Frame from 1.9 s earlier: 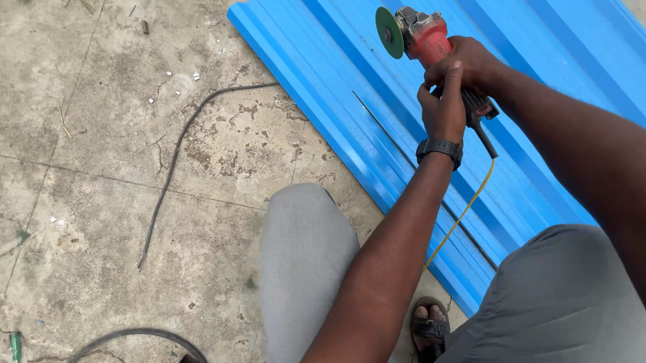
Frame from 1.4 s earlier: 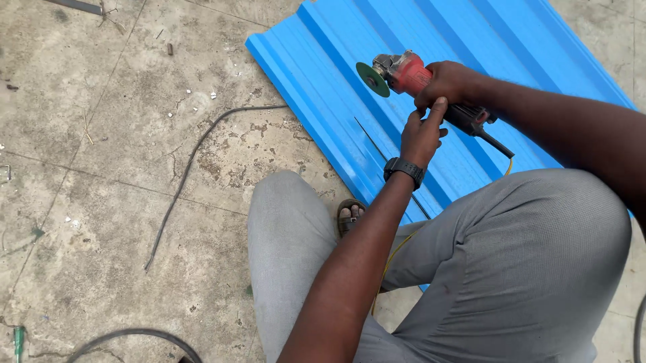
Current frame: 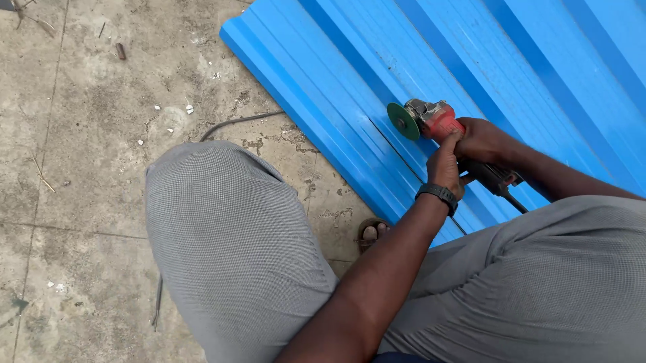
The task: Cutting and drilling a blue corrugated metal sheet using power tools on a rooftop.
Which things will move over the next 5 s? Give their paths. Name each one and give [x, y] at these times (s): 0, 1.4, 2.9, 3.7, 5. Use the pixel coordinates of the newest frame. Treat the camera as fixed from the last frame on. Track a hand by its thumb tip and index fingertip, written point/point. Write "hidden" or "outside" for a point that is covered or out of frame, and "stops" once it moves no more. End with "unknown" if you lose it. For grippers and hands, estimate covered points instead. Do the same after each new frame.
red angle grinder with green disc: [446, 129] [430, 137] [425, 126] [419, 123] [404, 108]
left hand: [455, 131]/[460, 137] [436, 135]/[445, 147] [430, 124]/[436, 138] [423, 120]/[428, 133] [407, 103]/[413, 117]
right hand: [450, 152]/[451, 139] [437, 154]/[438, 142] [432, 141]/[436, 133] [426, 138]/[430, 130] [410, 122]/[415, 115]

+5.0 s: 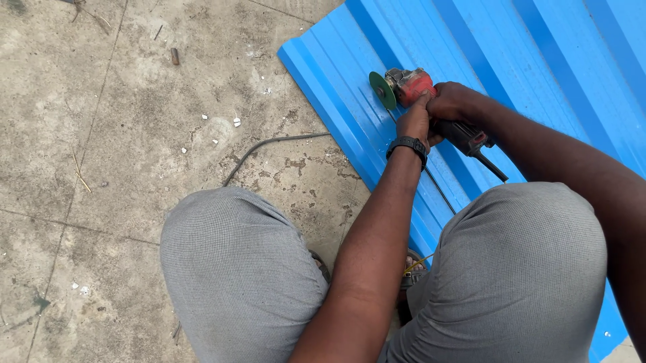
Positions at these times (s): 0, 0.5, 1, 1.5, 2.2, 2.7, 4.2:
red angle grinder with green disc: [422, 95] [417, 83] [416, 60] [413, 46] [405, 29] [401, 10] outside
left hand: [426, 90]/[431, 105] [420, 78]/[424, 94] [421, 57]/[426, 73] [417, 41]/[423, 54] [407, 21]/[415, 35] [403, 4]/[410, 18] [558, 88]/[585, 51]
right hand: [428, 113]/[434, 103] [420, 100]/[428, 95] [416, 84]/[425, 80] [416, 69]/[427, 61] [408, 47]/[420, 49] [402, 28]/[416, 33] [524, 2]/outside

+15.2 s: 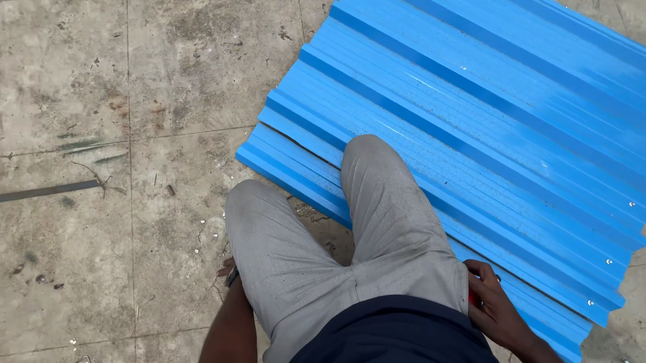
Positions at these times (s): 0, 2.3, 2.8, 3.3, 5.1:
narrow blue metal strip: [328, 192] [347, 215] [350, 200] [385, 117] hidden
large blue corrugated metal sheet: [485, 131] [485, 131] [485, 131] [485, 131] [453, 91]

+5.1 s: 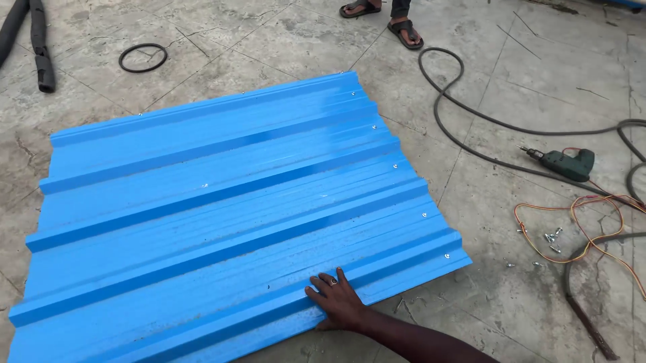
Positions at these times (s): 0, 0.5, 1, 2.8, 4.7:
large blue corrugated metal sheet: [237, 217] [243, 212] [230, 196] [274, 201] [337, 218]
right hand: [321, 329]/[310, 288] [331, 324]/[314, 279] [354, 340]/[365, 300] outside unknown

